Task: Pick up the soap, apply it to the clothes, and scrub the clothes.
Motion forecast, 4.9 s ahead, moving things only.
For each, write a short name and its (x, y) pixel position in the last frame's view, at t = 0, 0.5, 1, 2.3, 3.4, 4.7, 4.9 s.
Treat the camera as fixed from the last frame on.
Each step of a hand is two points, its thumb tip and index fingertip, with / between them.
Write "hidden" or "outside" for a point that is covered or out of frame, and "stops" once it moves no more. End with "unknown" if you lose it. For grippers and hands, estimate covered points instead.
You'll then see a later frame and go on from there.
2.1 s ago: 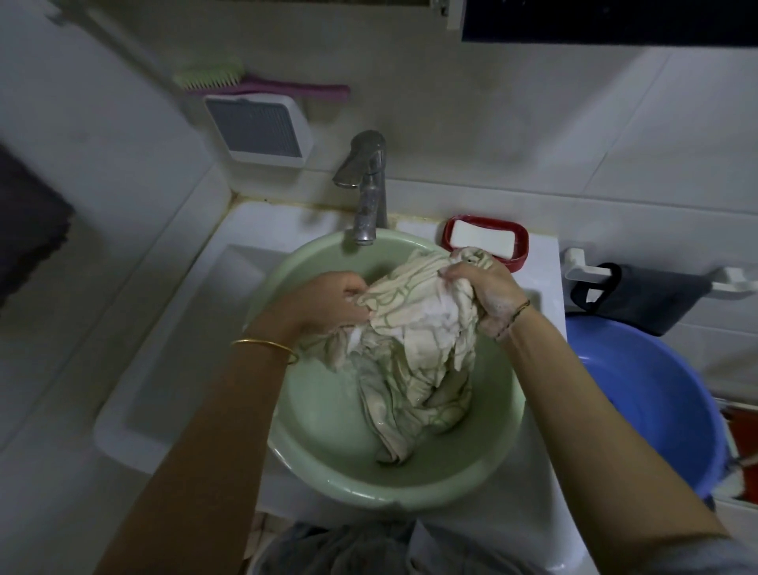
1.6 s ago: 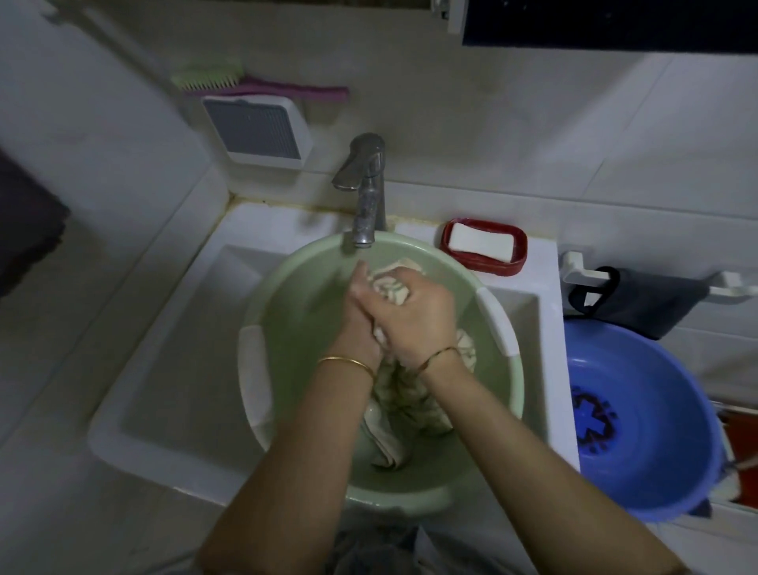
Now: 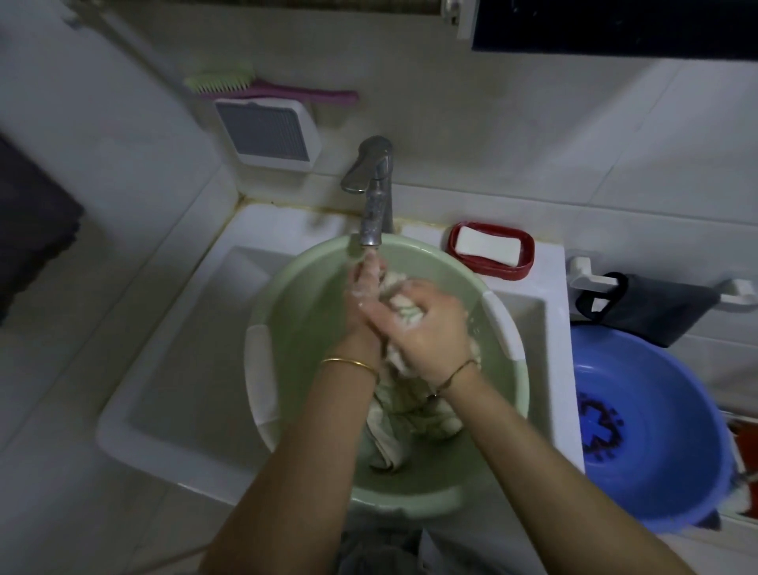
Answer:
cream garment with green pattern: (409, 379) (428, 366) (419, 384) (408, 388) (422, 356) (414, 360) (414, 341)
left hand: (372, 259)/(400, 272) (404, 286)/(420, 292) (396, 279)/(414, 294) (381, 272)/(414, 286) (418, 257)/(428, 271) (440, 335)/(420, 301) (398, 279)/(398, 262)
right hand: (360, 297)/(379, 314) (409, 256)/(413, 277) (393, 275)/(392, 285) (363, 289)/(386, 318) (439, 236)/(444, 273) (429, 268)/(416, 263) (436, 268)/(431, 260)

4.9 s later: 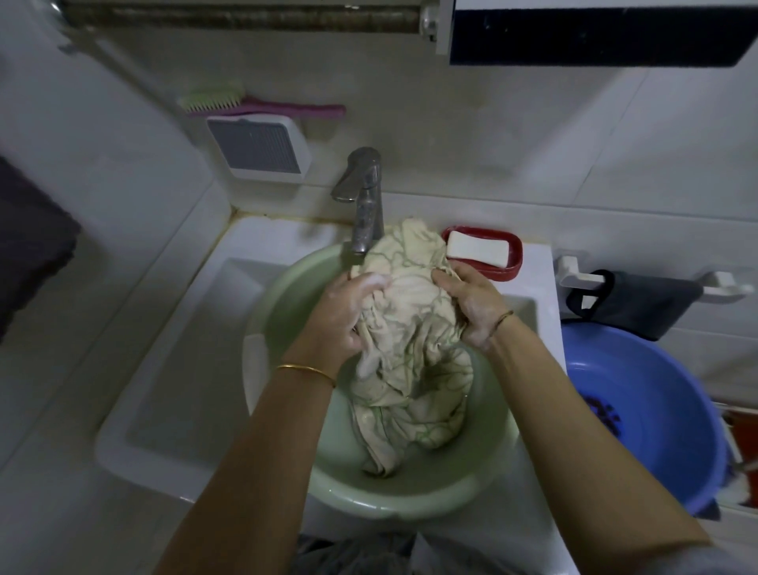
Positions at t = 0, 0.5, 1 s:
cream garment with green pattern: (409, 344) (413, 387) (416, 378)
left hand: (391, 283)/(390, 267) (390, 279)/(413, 295) (428, 274)/(443, 304)
right hand: (427, 271)/(422, 264) (387, 266)/(393, 306) (419, 256)/(431, 296)

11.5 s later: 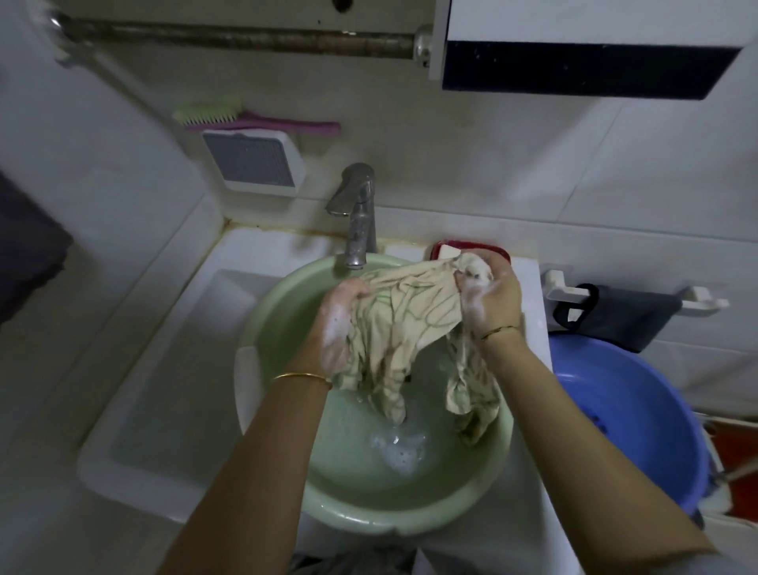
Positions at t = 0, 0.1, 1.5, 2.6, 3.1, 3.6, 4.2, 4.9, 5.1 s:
cream garment with green pattern: (412, 326) (401, 328) (387, 341) (411, 342) (387, 331) (390, 332) (387, 357) (418, 328) (434, 319)
left hand: (376, 290)/(385, 296) (368, 262)/(396, 277) (366, 259)/(378, 264) (406, 386)/(379, 293) (312, 239)/(348, 242) (335, 257)/(343, 251) (333, 271)/(332, 258) (391, 269)/(372, 233) (374, 386)/(361, 355)
right hand: (458, 272)/(462, 254) (432, 287)/(425, 262) (387, 323)/(397, 294) (439, 262)/(434, 267) (411, 332)/(401, 296) (449, 277)/(434, 277) (387, 328)/(397, 311) (403, 281)/(390, 270) (431, 238)/(411, 251)

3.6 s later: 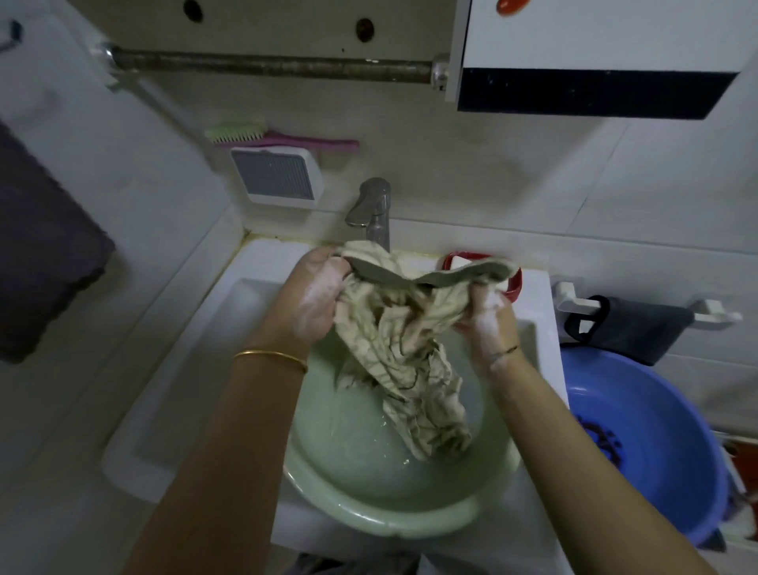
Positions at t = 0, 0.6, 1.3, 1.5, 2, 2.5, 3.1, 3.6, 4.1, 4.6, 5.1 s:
cream garment with green pattern: (405, 338) (402, 362) (432, 334) (449, 324) (472, 308) (408, 346) (412, 357) (406, 371) (381, 385) (386, 387) (383, 400)
left hand: (354, 265)/(362, 260) (351, 279)/(350, 267) (408, 277)/(389, 243) (389, 391)/(376, 361) (349, 313)/(342, 296) (387, 265)/(414, 260) (384, 315)/(413, 316) (351, 340)/(344, 321) (361, 364)/(358, 341) (364, 393)/(352, 374) (366, 388)/(354, 364)
right hand: (462, 286)/(448, 286) (403, 333)/(412, 318) (419, 288)/(406, 278) (447, 247)/(427, 259) (496, 244)/(466, 243) (397, 294)/(405, 287) (400, 303)/(397, 323) (441, 335)/(435, 309) (398, 359)/(397, 329) (395, 381)/(410, 343) (389, 384)/(399, 346)

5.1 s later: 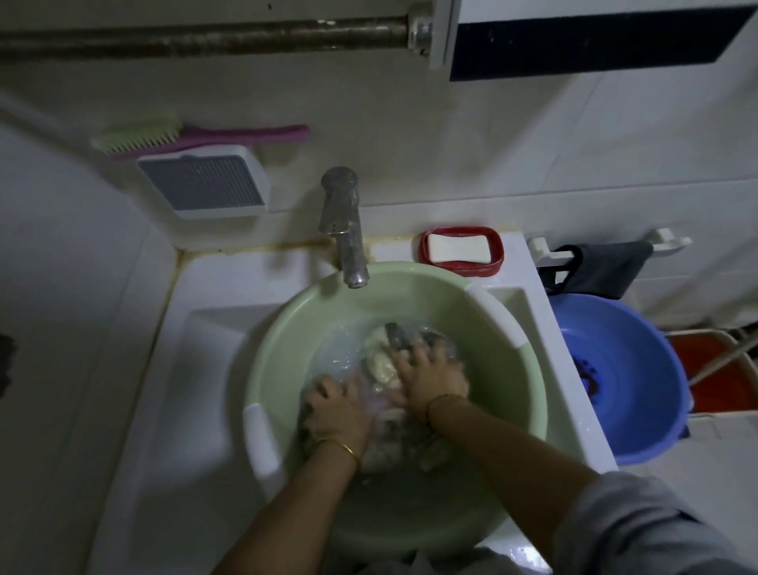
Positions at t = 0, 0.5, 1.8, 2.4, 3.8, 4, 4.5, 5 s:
cream garment with green pattern: (391, 403) (346, 378) (362, 388) (385, 390) (377, 416) (377, 411) (384, 366) (390, 312)
left hand: (371, 397)/(349, 372) (344, 359)/(357, 364) (336, 343)/(364, 350) (367, 379)/(347, 369) (356, 352)/(354, 333) (358, 385)/(354, 344) (301, 291)/(312, 278) (273, 200)/(292, 162)
right hand: (393, 386)/(393, 342) (331, 360)/(352, 372) (363, 356)/(375, 360) (399, 347)/(402, 314) (390, 357)/(399, 325) (442, 384)/(444, 360) (449, 249)/(432, 257) (452, 182)/(431, 185)

